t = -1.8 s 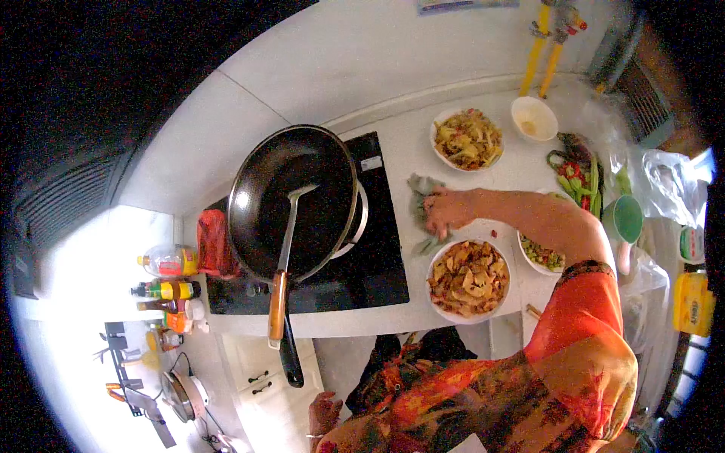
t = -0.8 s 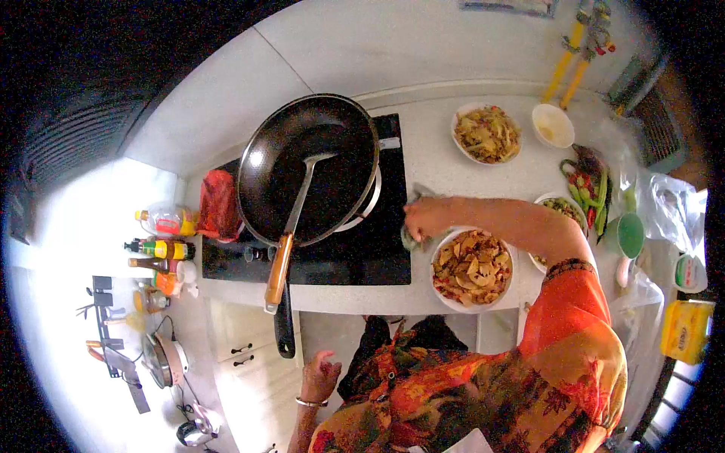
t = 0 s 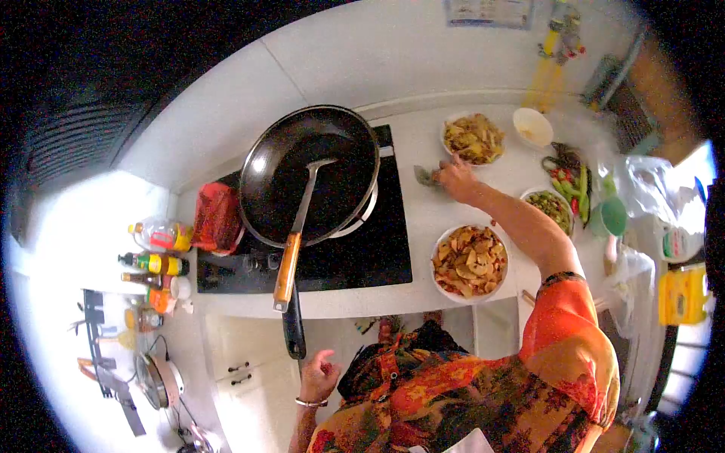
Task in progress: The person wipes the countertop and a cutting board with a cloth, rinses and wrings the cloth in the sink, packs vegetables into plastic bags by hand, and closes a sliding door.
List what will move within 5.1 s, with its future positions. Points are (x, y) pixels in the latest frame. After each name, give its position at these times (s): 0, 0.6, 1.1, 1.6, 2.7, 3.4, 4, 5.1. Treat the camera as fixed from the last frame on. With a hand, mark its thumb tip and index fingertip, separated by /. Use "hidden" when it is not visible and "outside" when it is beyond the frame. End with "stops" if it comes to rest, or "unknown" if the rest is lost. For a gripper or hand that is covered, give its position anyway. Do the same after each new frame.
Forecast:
gray-green dishcloth: (431, 177) (589, 330) (593, 382) (576, 362) (562, 347) (592, 363) (566, 354) (596, 385)
left hand: (339, 365)/(331, 354) (363, 375)/(366, 362) (486, 423)/(497, 410) (579, 367)/(567, 359) (556, 343)/(556, 334) (591, 357)/(605, 340) (577, 354)/(573, 361) (612, 373)/(606, 387)
right hand: (448, 182)/(434, 174) (594, 348)/(605, 331) (599, 393)/(603, 385) (578, 364)/(581, 368) (566, 354)/(571, 354) (597, 366)/(601, 365) (563, 361)/(569, 354) (600, 381)/(595, 362)

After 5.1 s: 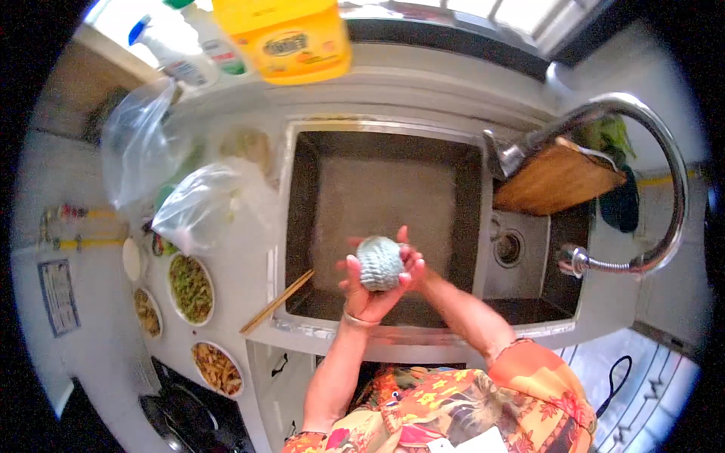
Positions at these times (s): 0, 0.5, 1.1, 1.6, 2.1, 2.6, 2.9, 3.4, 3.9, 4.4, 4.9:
gray-green dishcloth: (379, 263) (407, 270) (396, 258) (402, 312) (384, 306) (395, 277) (406, 267) (411, 280) (425, 299) (503, 377) (436, 358)
left hand: (344, 257)/(395, 241) (411, 279)/(434, 276) (403, 268)/(399, 260) (392, 294)/(413, 273) (397, 328)/(396, 309) (418, 285)/(390, 254) (402, 256)/(387, 252) (422, 299)/(393, 255) (402, 309)/(394, 291) (528, 402)/(527, 372) (383, 330)/(356, 321)
right hand: (392, 235)/(354, 244) (388, 242)/(366, 226) (386, 225)/(378, 207) (398, 233)/(370, 222) (367, 259)/(361, 258) (380, 247)/(378, 254) (397, 237)/(394, 241) (422, 261)/(408, 264) (446, 310)/(441, 294) (501, 325)/(466, 338) (453, 399)/(435, 357)

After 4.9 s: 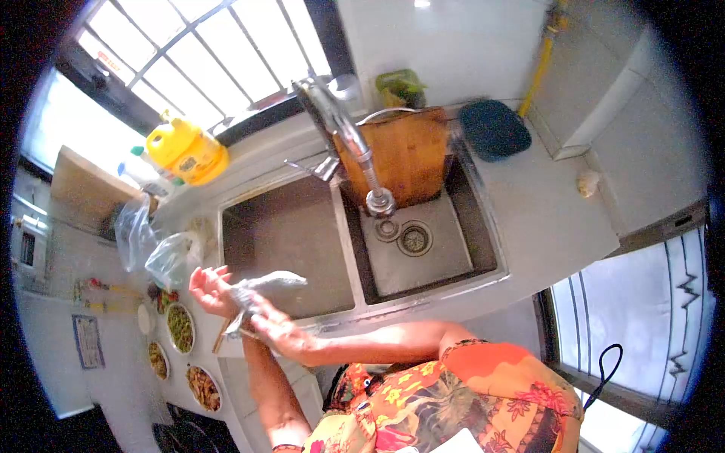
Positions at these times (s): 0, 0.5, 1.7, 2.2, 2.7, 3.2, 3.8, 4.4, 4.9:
gray-green dishcloth: (252, 294) (268, 265) (283, 314) (278, 311) (286, 302) (291, 300) (310, 276) (386, 283) (385, 291)
wooden cutting board with metal handle: (395, 159) (395, 159) (395, 159) (395, 159) (395, 159) (395, 159) (395, 159) (392, 158) (429, 169)
left hand: (208, 270)/(198, 268) (243, 260)/(242, 247) (245, 303)/(256, 289) (248, 300)/(261, 287) (267, 290)/(273, 282) (278, 277)/(284, 272) (283, 243)/(307, 250) (361, 252)/(368, 243) (363, 260)/(374, 252)
right hand: (253, 315)/(246, 291) (262, 265)/(251, 252) (506, 159)/(514, 158) (500, 160)/(508, 158) (266, 254)/(264, 253) (168, 246)/(165, 242) (465, 195)/(468, 188) (376, 135)/(360, 106) (434, 152)/(437, 141)

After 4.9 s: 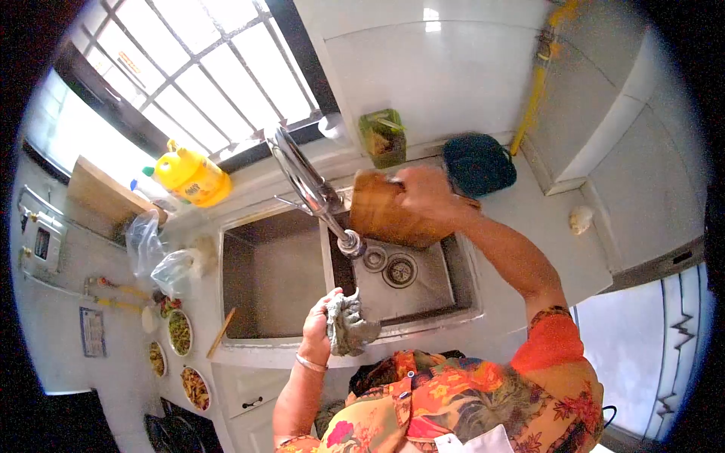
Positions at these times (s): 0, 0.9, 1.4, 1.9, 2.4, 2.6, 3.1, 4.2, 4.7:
gray-green dishcloth: (350, 324) (459, 279) (509, 257) (501, 235) (489, 233) (496, 232) (550, 236) (580, 266) (541, 283)
wooden cutting board with metal handle: (406, 211) (514, 206) (542, 188) (550, 173) (551, 171) (556, 172) (556, 178) stops
left hand: (332, 294)/(343, 288) (482, 251)/(473, 238) (529, 227)/(520, 213) (524, 198)/(511, 188) (517, 202)/(510, 188) (523, 202)/(512, 195) (560, 211)/(548, 204) (515, 235)/(511, 225) (486, 270)/(489, 266)
right hand: (401, 199)/(405, 188) (578, 190)/(580, 177) (587, 177)/(590, 162) (598, 184)/(610, 175) (587, 166)/(597, 157) (590, 172)/(604, 163) (552, 246)/(552, 223) (592, 270)/(593, 248) (524, 305)/(529, 288)

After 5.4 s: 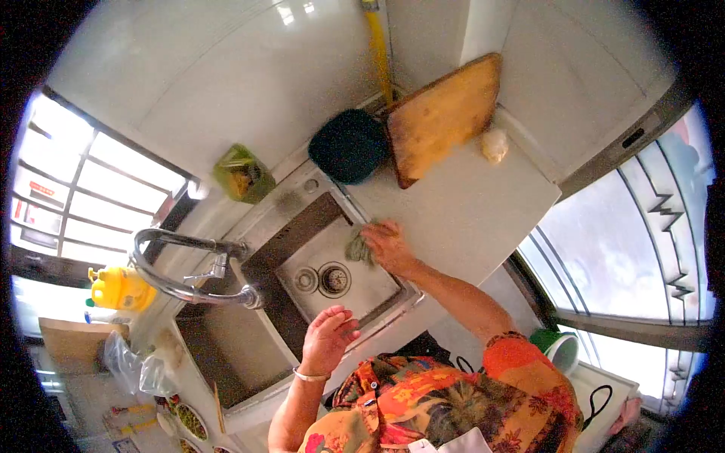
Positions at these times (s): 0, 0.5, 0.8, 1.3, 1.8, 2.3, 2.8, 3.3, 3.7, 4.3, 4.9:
gray-green dishcloth: (364, 243) (349, 240) (463, 259) (357, 262) (388, 247) (393, 240) (455, 284) (305, 374) (286, 356) (269, 226) (253, 246)
left hand: (339, 315)/(340, 309) (323, 337)/(327, 330) (316, 347)/(322, 342) (294, 349)/(300, 343) (301, 355)/(303, 349) (329, 346)/(334, 340) (329, 367)/(333, 362) (310, 437)/(310, 432) (310, 452)/(307, 450) (312, 427)/(311, 423) (313, 412)/(313, 408)
right hand: (372, 242)/(369, 226) (361, 239)/(352, 231) (467, 272)/(464, 252) (380, 266)/(369, 251) (397, 231)/(398, 215) (407, 232)/(398, 220) (465, 305)/(453, 294) (292, 367)/(279, 368) (279, 355)/(266, 348) (269, 221)/(269, 201) (261, 257)/(247, 253)

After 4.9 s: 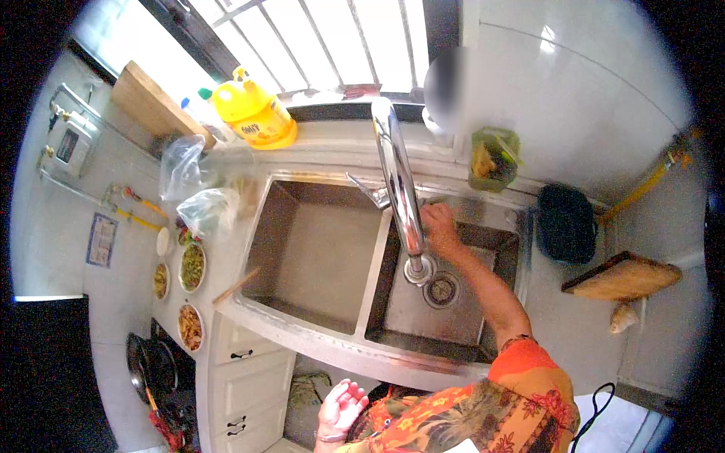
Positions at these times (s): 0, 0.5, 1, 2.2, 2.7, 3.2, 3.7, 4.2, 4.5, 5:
gray-green dishcloth: (428, 212) (421, 211) (453, 278) hidden hidden hidden hidden hidden hidden hidden
left hand: (342, 386)/(345, 383) (323, 395)/(325, 391) (294, 402)/(296, 399) (251, 439)/(253, 433) (236, 440)/(239, 434) outside outside outside outside outside
right hand: (425, 226)/(418, 211) (425, 222)/(432, 204) (462, 284)/(464, 269) (238, 362)/(238, 360) (217, 380)/(218, 376) (224, 422)/(222, 425) outside outside outside outside

